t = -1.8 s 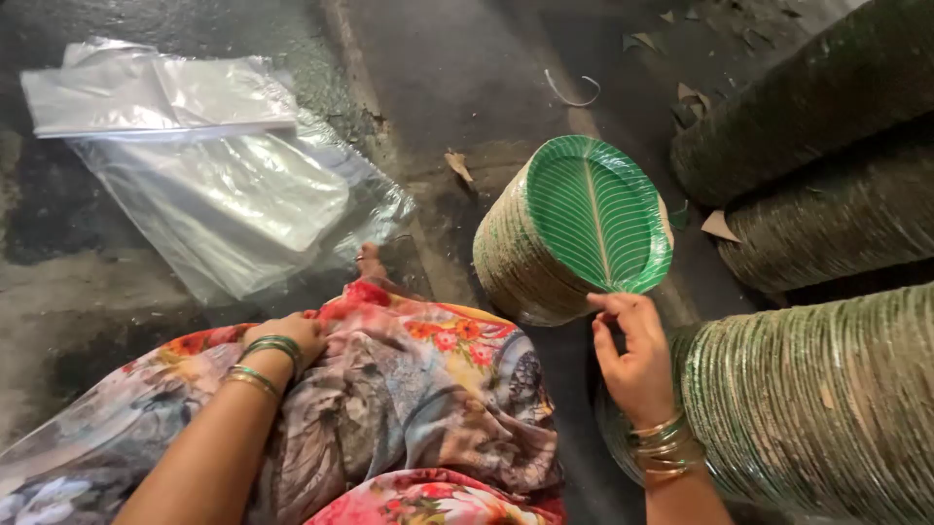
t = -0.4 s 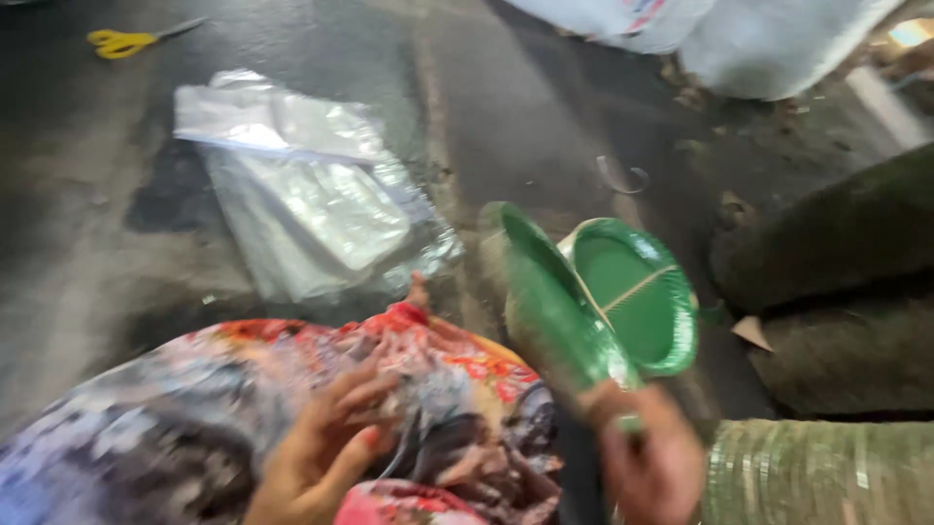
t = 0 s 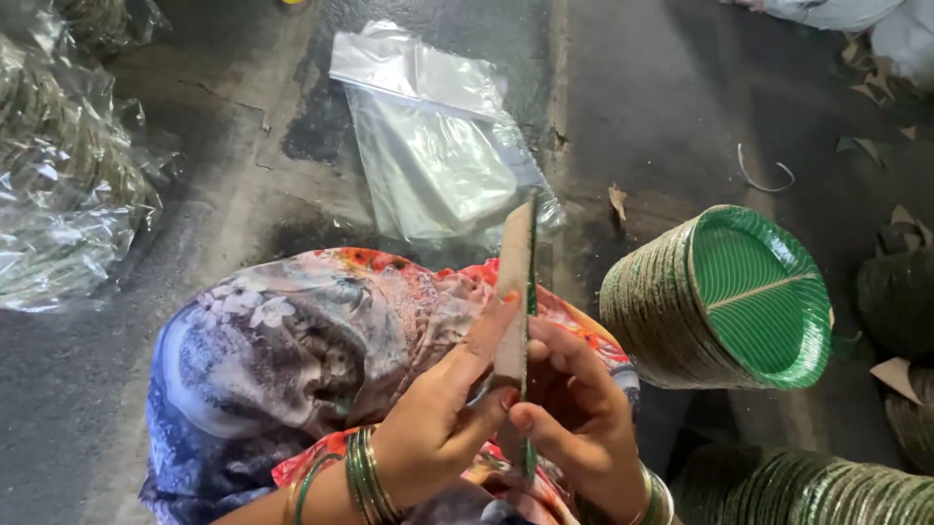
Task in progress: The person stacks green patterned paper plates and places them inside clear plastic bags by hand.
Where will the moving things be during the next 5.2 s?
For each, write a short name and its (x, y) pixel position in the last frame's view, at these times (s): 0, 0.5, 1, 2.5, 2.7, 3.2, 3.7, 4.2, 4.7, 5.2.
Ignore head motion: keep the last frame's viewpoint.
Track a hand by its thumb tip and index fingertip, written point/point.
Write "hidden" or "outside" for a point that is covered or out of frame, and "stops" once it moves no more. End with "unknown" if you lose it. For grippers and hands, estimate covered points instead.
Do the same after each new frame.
bunch of green leaf-patterned paper plates: (518, 328) (519, 331) (527, 332) (388, 234) (403, 257) (396, 293) (397, 297) (405, 298) (489, 320) (533, 333)
bunch of green leaf-patterned paper plates: hidden hidden hidden (765, 445) (685, 469) (656, 417) stops
left hand: (504, 397)/(510, 299) (514, 400)/(511, 303) (519, 409)/(525, 312) (300, 265)/(289, 204) (334, 275)/(325, 221) (334, 302)/(326, 265) (333, 303)/(325, 265) (348, 297)/(345, 254) (419, 319)/(432, 244) (466, 379)/(525, 302)
right hand: (525, 418)/(536, 333) (544, 398)/(528, 373) (550, 404)/(528, 383) outside (711, 470)/(702, 456) (703, 316)/(720, 299) (722, 318)/(733, 305) (722, 321)/(734, 299) (611, 379)/(641, 353) (527, 413)/(543, 384)

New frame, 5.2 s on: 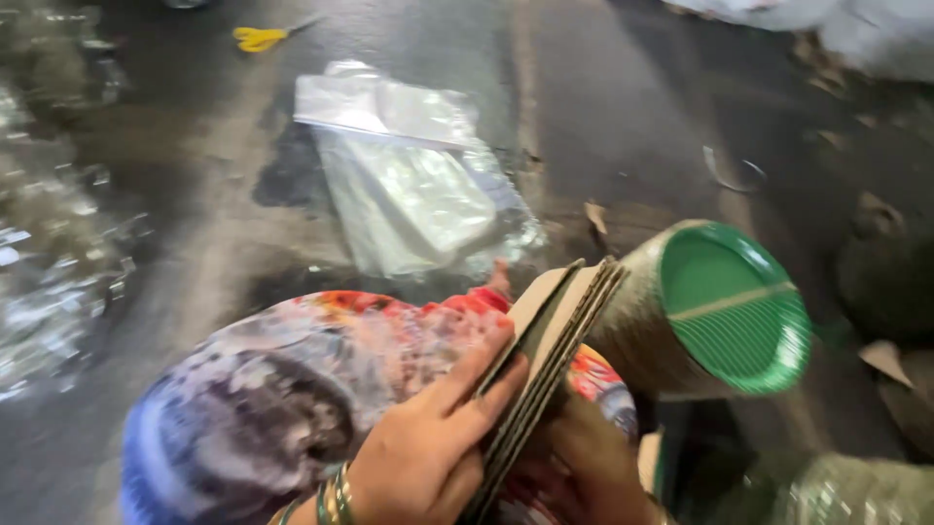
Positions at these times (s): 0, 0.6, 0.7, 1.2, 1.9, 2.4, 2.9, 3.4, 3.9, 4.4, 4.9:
bunch of green leaf-patterned paper plates: (537, 376) (598, 403) (597, 403) (602, 406) (514, 381) (265, 401) (233, 360) stops
clear plastic bag: hidden hidden hidden hidden hidden hidden (442, 193) (444, 201) (455, 195) (459, 190) (463, 203)
left hand: (462, 442)/(517, 358) (564, 491)/(590, 408) (562, 500)/(585, 411) (560, 508)/(577, 418) (410, 433)/(420, 333) (111, 396)/(31, 345) (383, 192)/(382, 174) (387, 217)/(390, 205) (434, 256)/(448, 226) (460, 262)/(464, 233) (464, 269)/(462, 267)
right hand: (535, 466)/(548, 434) (638, 412)/(675, 409) (641, 413)/(687, 419) (646, 412)/(652, 398) (592, 410)/(618, 389) (575, 325)/(585, 294) (450, 289)/(451, 285) (449, 288)/(460, 281) (479, 258)/(480, 266) (471, 265)/(480, 240) (487, 240)/(487, 245)

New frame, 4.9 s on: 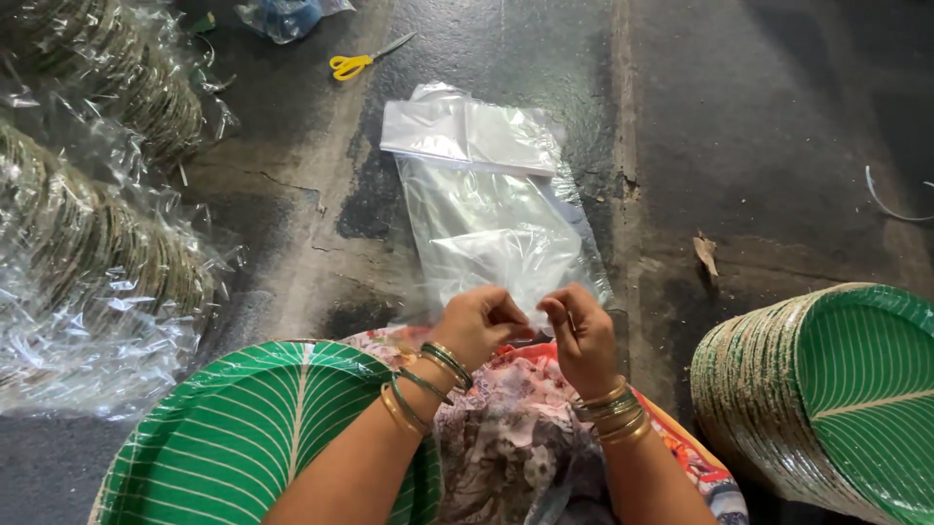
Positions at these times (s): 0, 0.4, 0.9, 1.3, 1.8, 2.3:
clear plastic bag: (511, 280) (536, 280) (620, 305) (586, 269) (400, 258) (219, 423)
left hand: (520, 324)/(519, 321) (531, 343)/(508, 329) (552, 298)/(559, 270) (423, 237)/(424, 211) (278, 253)/(306, 182) (150, 520)/(170, 470)
right hand: (545, 298)/(546, 300) (536, 327)/(552, 298) (606, 312)/(593, 309) (692, 298)/(679, 269) (534, 299)/(498, 253) (417, 390)/(364, 381)

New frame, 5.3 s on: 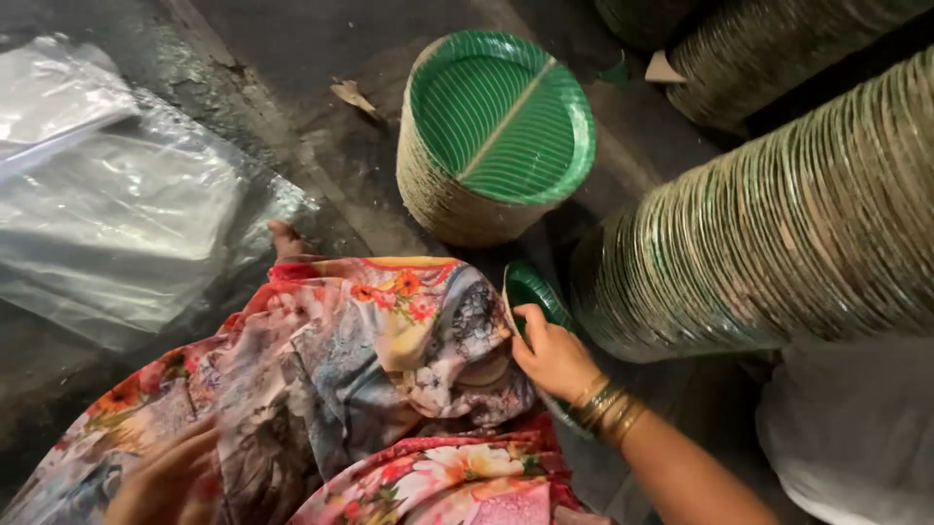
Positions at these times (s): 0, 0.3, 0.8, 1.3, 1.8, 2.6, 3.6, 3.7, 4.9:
bunch of green leaf-patterned paper plates: (540, 328) (317, 394) (282, 404) (277, 399) (277, 402) (283, 399) (280, 398) (279, 399) (203, 390)
right hand: (510, 347)/(520, 318) (417, 494)/(362, 477) (441, 192)/(443, 156) (454, 184)/(453, 157) (454, 185)/(451, 151) (468, 153)/(475, 107) (486, 130)/(462, 121) (485, 128)/(463, 121) (368, 455)/(324, 437)

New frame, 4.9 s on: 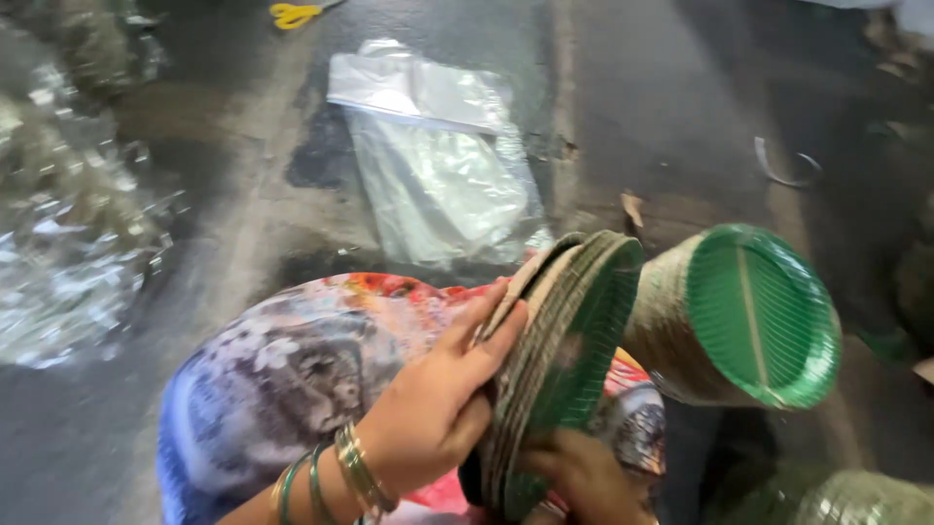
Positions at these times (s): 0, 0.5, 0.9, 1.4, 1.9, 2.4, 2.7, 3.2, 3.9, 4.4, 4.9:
bunch of green leaf-patterned paper plates: (547, 365) (596, 385) (580, 379) (588, 385) (601, 398) (599, 399) (603, 399) (606, 402) (370, 376) (238, 445) (238, 361)
green leaf-patterned paper plate: (584, 357) (630, 395) (857, 398) (750, 344) stops
left hand: (472, 399)/(518, 303) (584, 498)/(582, 367) (583, 511)/(580, 368) (586, 519)/(590, 377) (579, 516)/(585, 376) (566, 510)/(579, 383) (564, 504)/(590, 391) (569, 519)/(580, 386) (236, 383)/(244, 312) (103, 373)/(30, 321) (403, 209)/(404, 198)
right hand: (535, 495)/(528, 453) (660, 392)/(686, 386) outside (727, 391)/(765, 369) (672, 394)/(708, 405) (671, 411)/(685, 353) (646, 407)/(671, 360) (649, 402)/(693, 377) (504, 392)/(525, 341) (489, 288)/(492, 259) (431, 286)/(446, 271)

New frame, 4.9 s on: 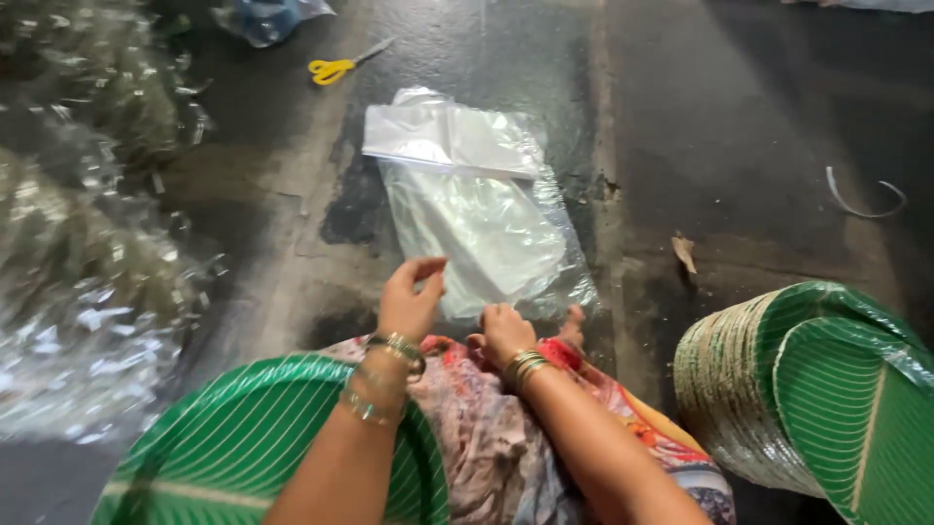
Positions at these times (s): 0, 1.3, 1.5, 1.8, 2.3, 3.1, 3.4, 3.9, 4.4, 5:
clear plastic bag: (493, 248) (491, 289) (512, 303) (533, 336) (565, 358) (559, 353) (543, 352) (546, 348) (445, 305) (256, 343)
left hand: (439, 268)/(441, 256) (497, 310)/(508, 301) (506, 327)/(509, 319) (518, 325)/(503, 326) (549, 337)/(537, 332) (527, 352)/(521, 356) (524, 364)/(500, 356) (518, 322)/(521, 290) (291, 289)/(298, 273) (123, 468)/(183, 392)
right hand: (474, 336)/(489, 320) (515, 325)/(522, 299) (492, 357)/(528, 319) (530, 352)/(565, 318) (539, 376)/(582, 330) (601, 333)/(596, 332) (544, 372)/(564, 316) (580, 348)/(562, 333) (582, 326)/(565, 285) (408, 351)/(381, 333)

